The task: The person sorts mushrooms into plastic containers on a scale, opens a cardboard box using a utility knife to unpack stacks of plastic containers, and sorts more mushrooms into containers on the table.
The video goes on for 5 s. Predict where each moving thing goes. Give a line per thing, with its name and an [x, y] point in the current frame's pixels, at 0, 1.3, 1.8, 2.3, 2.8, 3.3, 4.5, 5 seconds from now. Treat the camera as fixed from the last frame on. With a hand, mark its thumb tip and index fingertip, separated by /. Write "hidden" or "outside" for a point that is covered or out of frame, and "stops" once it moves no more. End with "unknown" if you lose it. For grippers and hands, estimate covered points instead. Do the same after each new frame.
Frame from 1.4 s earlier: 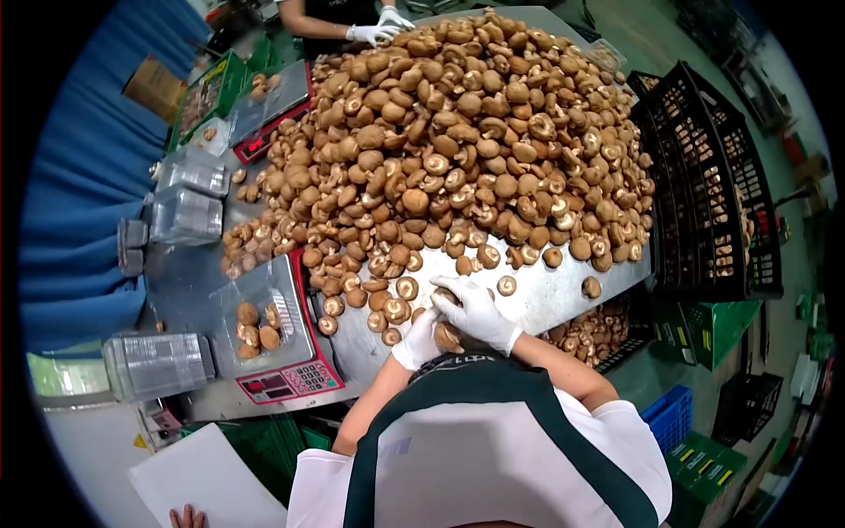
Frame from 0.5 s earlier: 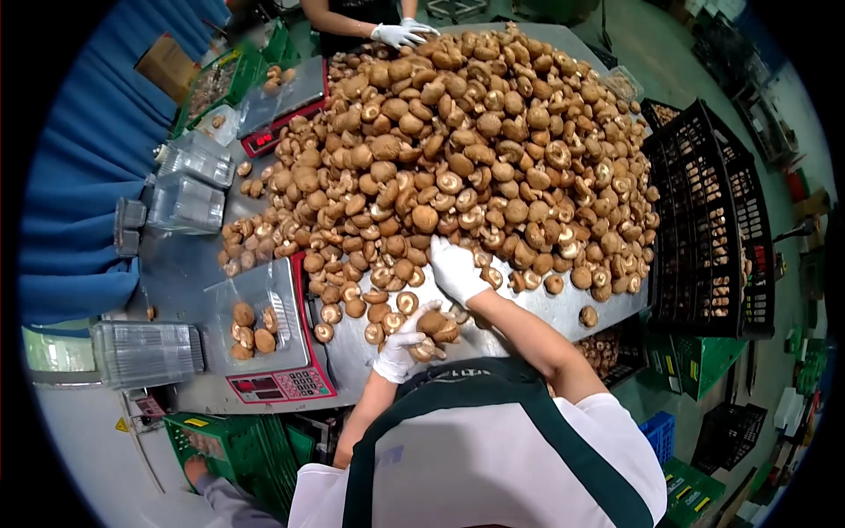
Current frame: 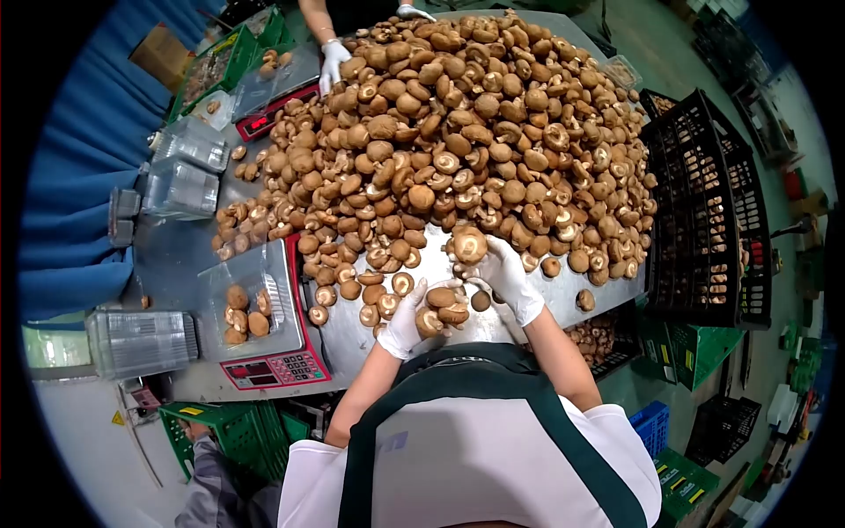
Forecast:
handful of brown mushrooms: [441, 310] [238, 303] [245, 299] stops
left hand: [421, 280]/[457, 283] [266, 303]/[234, 285] [305, 301]/[291, 287] [357, 304]/[334, 281] [360, 312]/[346, 288] [339, 338]/[327, 324] [353, 287]/[344, 274] [351, 288]/[338, 270]
right hand: [488, 236]/[459, 239] [432, 306]/[427, 293] [423, 310]/[423, 296] [426, 314]/[426, 302] [389, 281]/[378, 255] [437, 297]/[435, 287] stops

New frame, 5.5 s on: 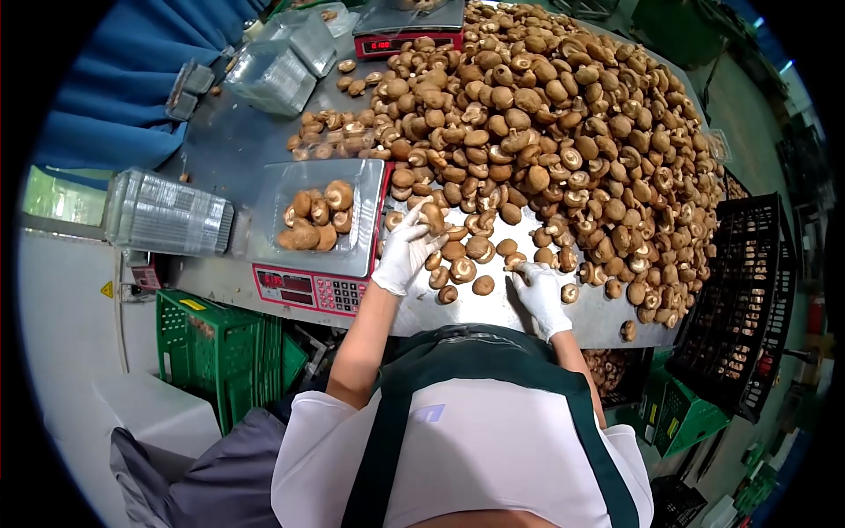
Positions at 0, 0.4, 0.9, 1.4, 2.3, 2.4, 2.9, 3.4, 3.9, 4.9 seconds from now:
round brown mushroom: [430, 218] [443, 230] [451, 259] [468, 246] [467, 240] [469, 239] [470, 244] [475, 246] [462, 247] [280, 216]
brown shiitake mushroom: hidden hidden hidden hidden hidden hidden hidden [551, 56] [547, 69] [325, 198]
left hand: [426, 227]/[429, 201] [438, 242]/[447, 207] [444, 235]/[467, 242] [475, 254]/[474, 229] [465, 240]/[474, 237] [467, 240]/[476, 236] [471, 244]/[478, 237] [481, 246]/[486, 235] [473, 250]/[471, 235] [283, 214]/[269, 199]
right hand: [514, 277]/[518, 268] [524, 253]/[527, 244] [533, 194]/[545, 170] [545, 126]/[552, 103] [568, 96]/[565, 79] [568, 101]/[559, 77] [567, 90]/[563, 78] [552, 72]/[544, 59] [546, 84]/[546, 64] [329, 223]/[332, 189]

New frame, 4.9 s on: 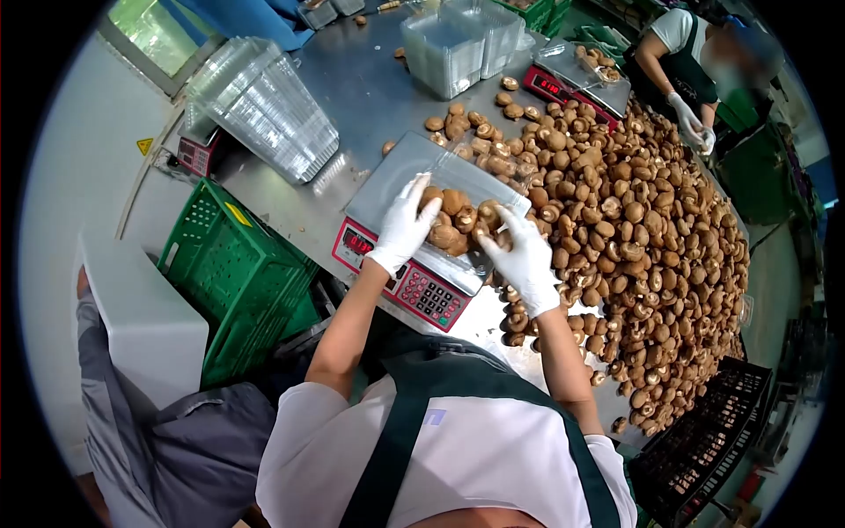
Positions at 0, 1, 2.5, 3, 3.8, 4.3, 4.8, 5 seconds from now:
clear plastic clamshell container: [462, 215] [462, 215] [462, 215] [458, 214] [471, 230] [470, 242] [477, 243] [480, 266]
handful of brown mushrooms: [473, 218] [473, 218] [473, 218] [468, 214] [482, 233] hidden hidden hidden
round brown mushroom: [432, 201] [429, 198] [429, 198] [428, 197] [438, 224] [441, 227] [446, 231] hidden
brown shiitake mushroom: [491, 215] [543, 264] hidden hidden hidden hidden hidden hidden
left hand: [437, 202]/[424, 175] [410, 192]/[408, 177] [446, 255]/[451, 240] [414, 198]/[411, 171] [431, 168]/[428, 159] [414, 251]/[407, 228] [417, 265]/[417, 257] [415, 286]/[412, 262]
right hand: [484, 240]/[500, 211] [554, 253]/[545, 245] [563, 372]/[561, 370] [602, 413]/[606, 412] [529, 300]/[536, 288] [522, 291]/[524, 280] [510, 292]/[517, 284] [517, 301]/[524, 286]

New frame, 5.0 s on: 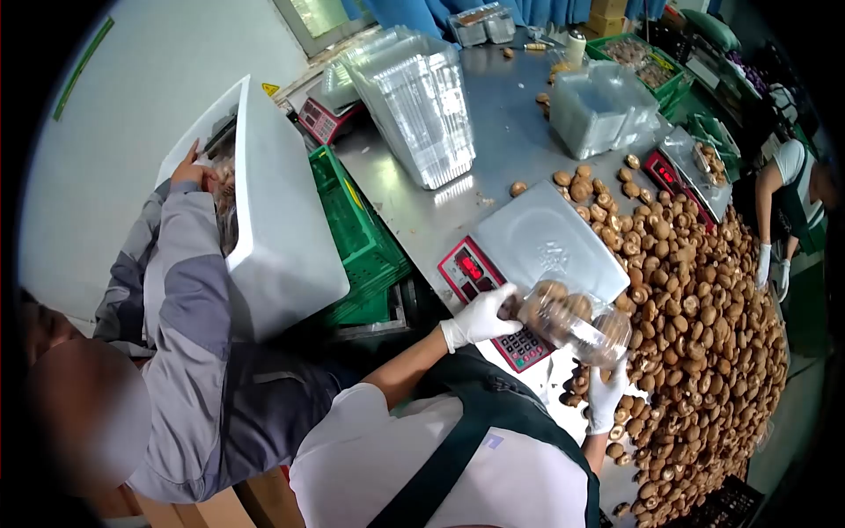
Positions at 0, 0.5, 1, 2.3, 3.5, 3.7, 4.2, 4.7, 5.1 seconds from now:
clear plastic clamshell container: [576, 323] [538, 348] [560, 297] [343, 129] [200, 180] [200, 180] [200, 180] [200, 180] hidden
clear plastic clamshell container: hidden hidden hidden hidden [402, 65] [398, 56] [394, 54] [465, 21] [545, 258]
left hand: [518, 323]/[522, 300] [517, 313]/[515, 289] [507, 295]/[504, 277] [335, 184]/[351, 165] [433, 76]/[422, 60] [417, 66]/[413, 60] [412, 61]/[412, 62] [497, 89]/[496, 82] [538, 310]/[540, 297]
right hand: [594, 365]/[606, 353] [602, 359]/[604, 358] [565, 361]/[570, 361] [591, 354]/[584, 349] [586, 364]/[578, 362] [585, 363]/[577, 363] unknown

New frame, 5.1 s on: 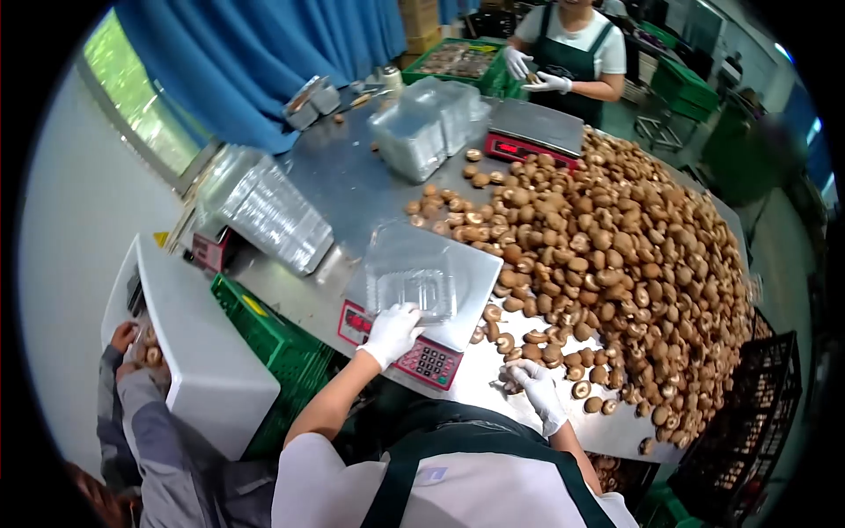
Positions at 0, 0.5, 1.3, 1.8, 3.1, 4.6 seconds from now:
left hand: [423, 330]/[419, 318] [459, 332]/[443, 293] [548, 343]/[543, 308] [538, 314]/[534, 290] [551, 324]/[558, 306] [563, 203]/[547, 177]
right hand: [513, 368]/[505, 369] [544, 385]/[536, 384] [596, 386]/[589, 386] [579, 313]/[586, 294] [573, 349]/[580, 329] [641, 314]/[629, 313]

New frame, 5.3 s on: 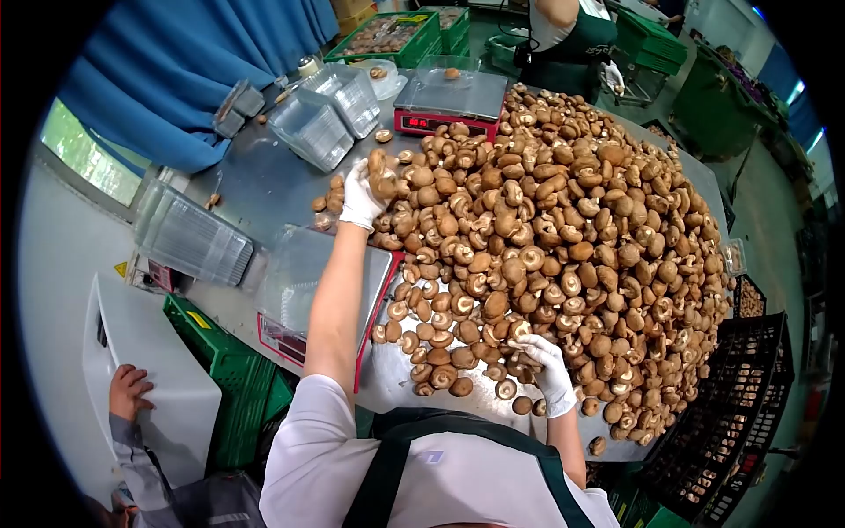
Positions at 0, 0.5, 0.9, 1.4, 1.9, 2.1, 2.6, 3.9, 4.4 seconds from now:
handful of large brown mushrooms: [383, 176] [424, 167] [403, 174] [426, 246] [446, 304] [403, 305] [314, 297] stops
handful of small brown mushrooms: [522, 346] [518, 345] [510, 355] [494, 338] [492, 367] [544, 440] hidden hidden hidden
left hand: [366, 157]/[384, 154] [436, 175]/[413, 166] [408, 173]/[403, 170] [412, 213]/[440, 213] [437, 295]/[446, 290] [400, 300]/[396, 286] [317, 301]/[300, 287] [389, 277]/[377, 256] [509, 292]/[516, 258]
right hand: [529, 350]/[519, 342] [523, 347]/[513, 340] [517, 350]/[507, 342] [500, 333]/[493, 322] [489, 382]/[496, 363] [545, 454]/[562, 442] [511, 406]/[520, 390] [567, 322]/[578, 308] [549, 317]/[560, 300]

